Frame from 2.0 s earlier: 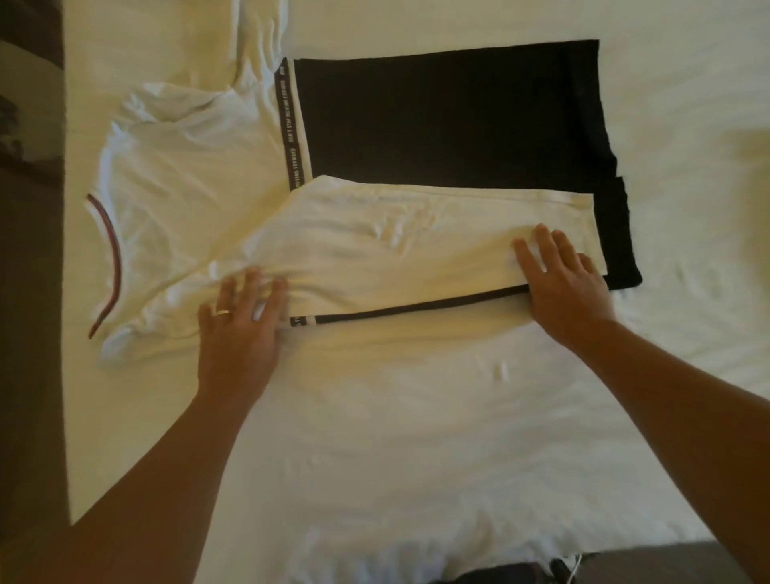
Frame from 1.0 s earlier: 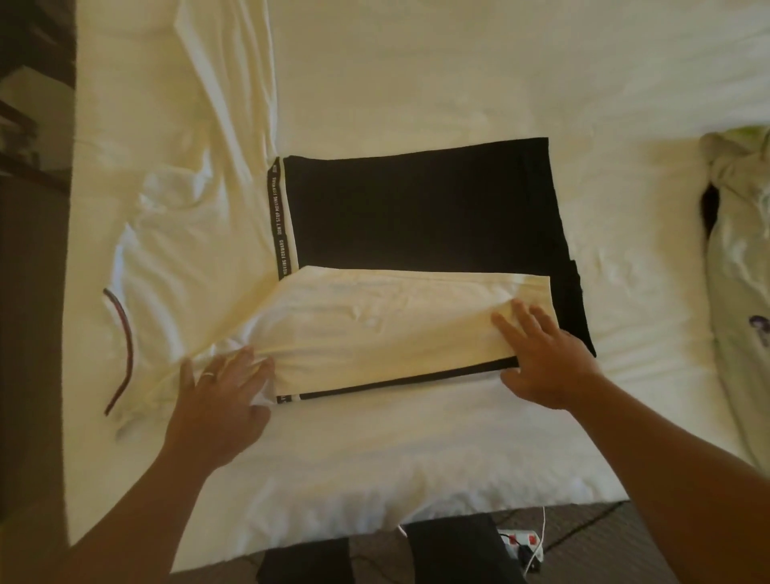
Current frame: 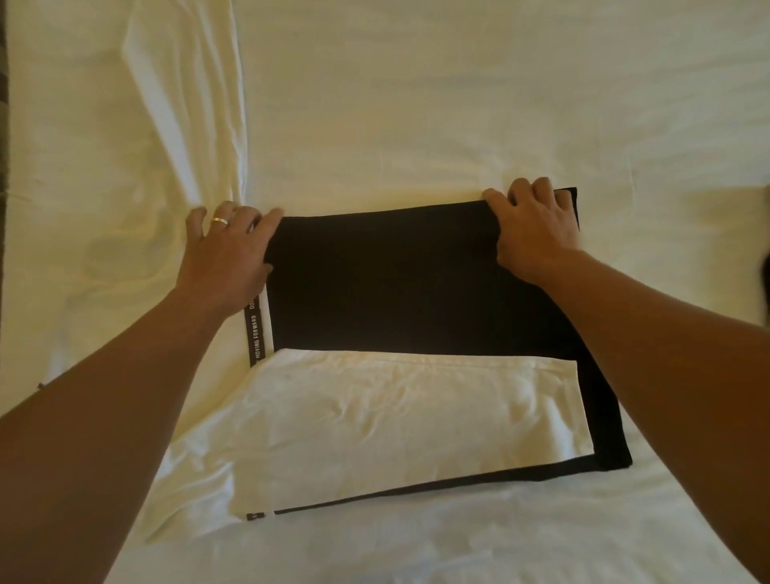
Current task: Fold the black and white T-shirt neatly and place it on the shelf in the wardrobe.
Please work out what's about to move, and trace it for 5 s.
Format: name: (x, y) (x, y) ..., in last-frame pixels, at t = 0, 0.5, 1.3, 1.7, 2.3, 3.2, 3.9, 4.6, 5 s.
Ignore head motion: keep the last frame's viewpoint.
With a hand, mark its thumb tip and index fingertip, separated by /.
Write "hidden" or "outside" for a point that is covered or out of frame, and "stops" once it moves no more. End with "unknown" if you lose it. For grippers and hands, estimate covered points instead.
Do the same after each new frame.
black and white T-shirt: (325, 349) (328, 394) (338, 417) (347, 406) (343, 405) (279, 413) (262, 454) (282, 445) (280, 448)
left hand: (265, 266)/(269, 213) (234, 322)/(232, 312) (298, 416)/(264, 434) (373, 383)/(345, 333) (371, 382)/(347, 326) (176, 475)/(156, 420) (91, 553)/(92, 513) (89, 568)/(88, 517) (88, 567)/(95, 519)
right hand: (502, 246)/(496, 194) (543, 319)/(547, 292) (563, 370)/(576, 381) (452, 358)/(460, 319) (505, 354)/(529, 309) (192, 223)/(232, 223) (95, 494)/(84, 496) outside outside

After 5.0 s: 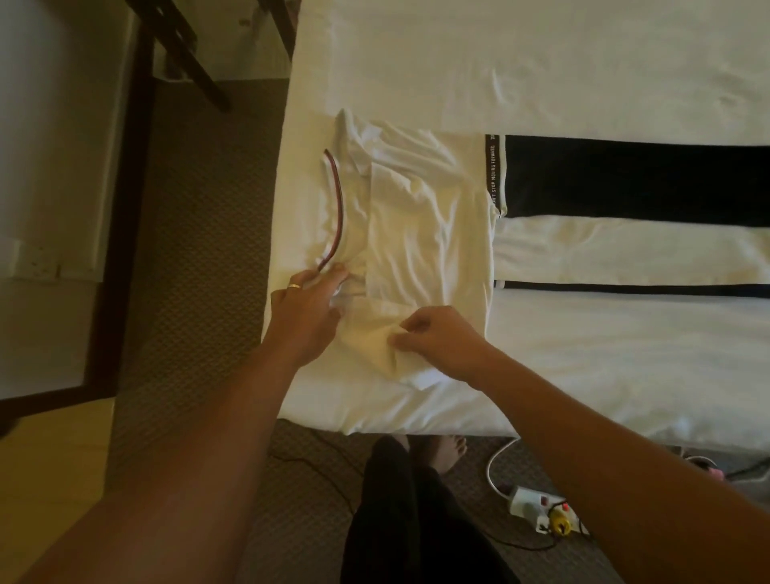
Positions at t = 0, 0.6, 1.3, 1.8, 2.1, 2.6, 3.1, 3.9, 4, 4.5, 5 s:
black and white T-shirt: (529, 219) (521, 218) (521, 218) (512, 215) (518, 208) (520, 208) (524, 213) (528, 212) (532, 212) (547, 218) (595, 204)
left hand: (337, 305)/(346, 270) (339, 306)/(348, 272) (341, 302)/(352, 276) (346, 269)/(346, 273) (355, 235)/(348, 248) (368, 166)/(353, 174) (356, 128)/(342, 122) (373, 176)/(367, 143) (365, 184)/(360, 148) (355, 271)/(352, 258) (461, 149)/(465, 206)
right hand: (386, 339)/(402, 339) (373, 290)/(395, 320) (373, 314)/(387, 308) (369, 232)/(383, 230) (373, 237)/(386, 246) (413, 179)/(418, 180) (484, 139)/(483, 132) (433, 208)/(442, 174) (436, 215)/(443, 192) (395, 357)/(413, 355) (554, 192)/(548, 179)

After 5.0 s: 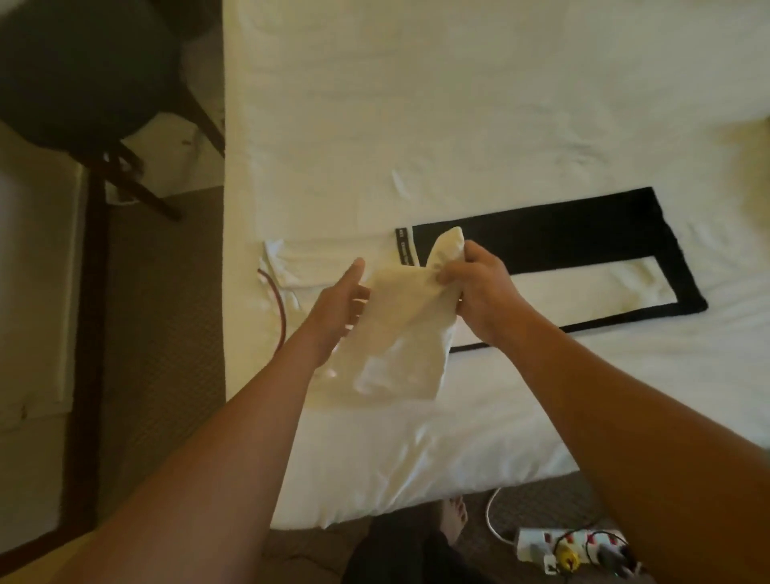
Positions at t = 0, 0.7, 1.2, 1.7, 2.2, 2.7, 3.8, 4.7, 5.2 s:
black and white T-shirt: (481, 283) (474, 275) (470, 275) (469, 274) (466, 279) (460, 283) (473, 281) (465, 286) (474, 281)
left hand: (364, 262)/(379, 305) (467, 217)/(461, 204) (464, 258)/(447, 241) (476, 273)/(458, 240) (486, 278)/(463, 243) (486, 280)/(463, 246) (348, 276)/(323, 254) (502, 305)/(474, 274) (512, 296)/(479, 267)
right hand: (442, 284)/(439, 270) (614, 223)/(615, 215) (612, 222)/(615, 213) (646, 209)/(641, 205) (640, 212)/(641, 205) (572, 245)/(586, 213) (420, 302)/(413, 296) (640, 241)/(672, 237) (630, 237)/(637, 235)

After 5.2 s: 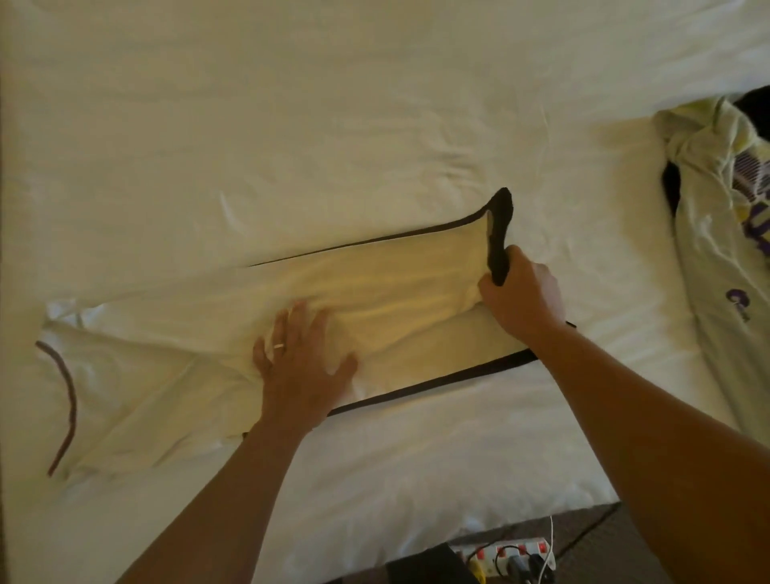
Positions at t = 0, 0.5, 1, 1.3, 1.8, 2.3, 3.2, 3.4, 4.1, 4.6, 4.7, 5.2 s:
black and white T-shirt: (319, 334) (260, 355) (163, 349) (186, 365) (196, 362) (198, 361) (110, 308) (28, 234) (205, 381) stops
left hand: (354, 356)/(326, 314) (268, 309)/(295, 311) (38, 359)/(97, 335) (46, 395)/(89, 379) (70, 426)/(62, 433) (125, 349)/(101, 309) outside outside (131, 501)/(122, 500) (147, 357)/(101, 328) (161, 381)/(124, 345) (95, 385)/(86, 407)
right hand: (488, 277)/(496, 273) (315, 315)/(313, 323) (200, 355)/(226, 294) (194, 401)/(207, 338) (206, 408)/(215, 342) (215, 335)/(225, 292) (205, 222)/(221, 219) (177, 195)/(189, 188) (306, 423)/(309, 411) (232, 358)/(244, 307) (233, 376)/(243, 321) (300, 324)/(323, 313)

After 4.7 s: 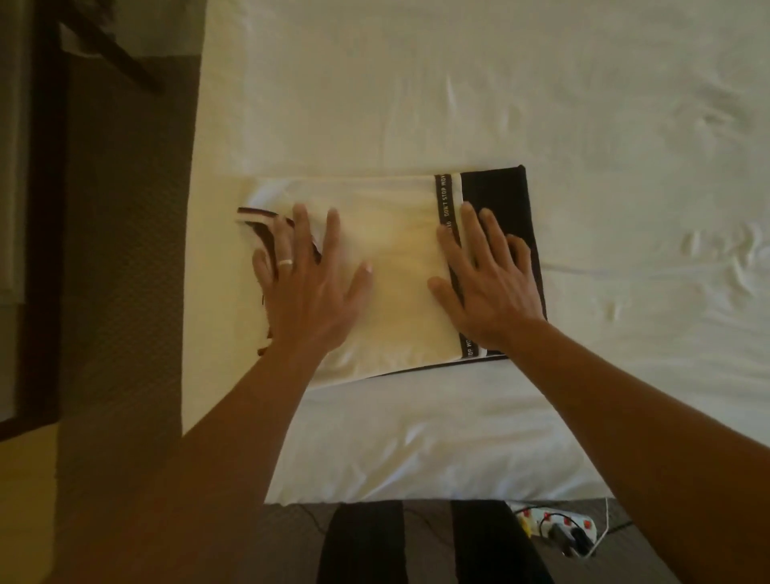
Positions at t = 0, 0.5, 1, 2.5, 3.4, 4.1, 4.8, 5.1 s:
left hand: (362, 263)/(325, 216) (299, 249)/(268, 270) (292, 257)/(286, 253) unknown
right hand: (434, 279)/(449, 224) (516, 242)/(530, 238) (521, 241)/(525, 246) unknown

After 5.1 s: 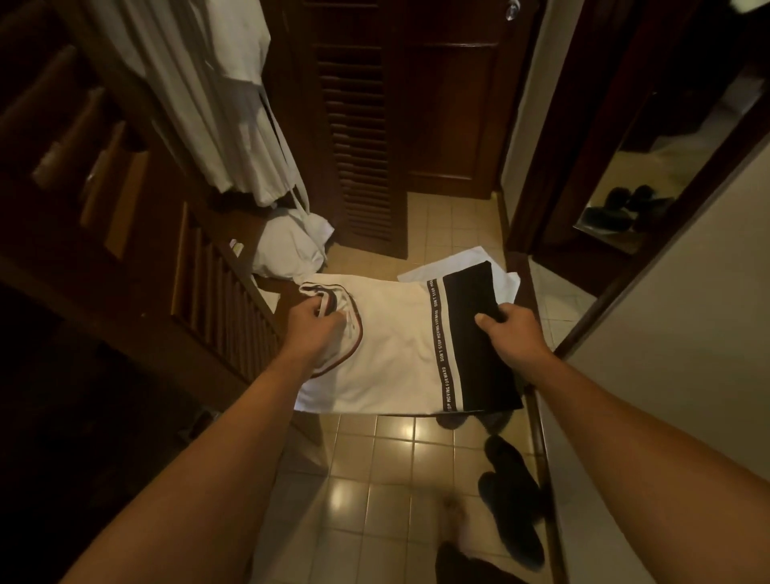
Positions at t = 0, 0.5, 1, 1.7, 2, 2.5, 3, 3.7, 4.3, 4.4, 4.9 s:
black and white T-shirt: (407, 344) (395, 271) (341, 198) (292, 160) (268, 163) (237, 212) (234, 252) (182, 251) (186, 270) stops
left hand: (339, 316)/(342, 310) (339, 249)/(339, 245) (289, 185)/(285, 186) (247, 167)/(239, 175) (227, 172)/(215, 182) (203, 221)/(192, 229) (206, 260)/(195, 266) (148, 265)/(139, 265) (168, 299)/(154, 303) (166, 295)/(153, 299) (189, 274)/(170, 285)
right hand: (480, 312)/(483, 310) (449, 250)/(452, 238) (386, 174)/(386, 165) (317, 122)/(312, 115) (286, 123)/(278, 121) (247, 180)/(239, 177) (242, 221)/(234, 218) (193, 218)/(186, 213) (199, 237)/(198, 235) (197, 237)/(192, 231) (200, 256)/(184, 248)

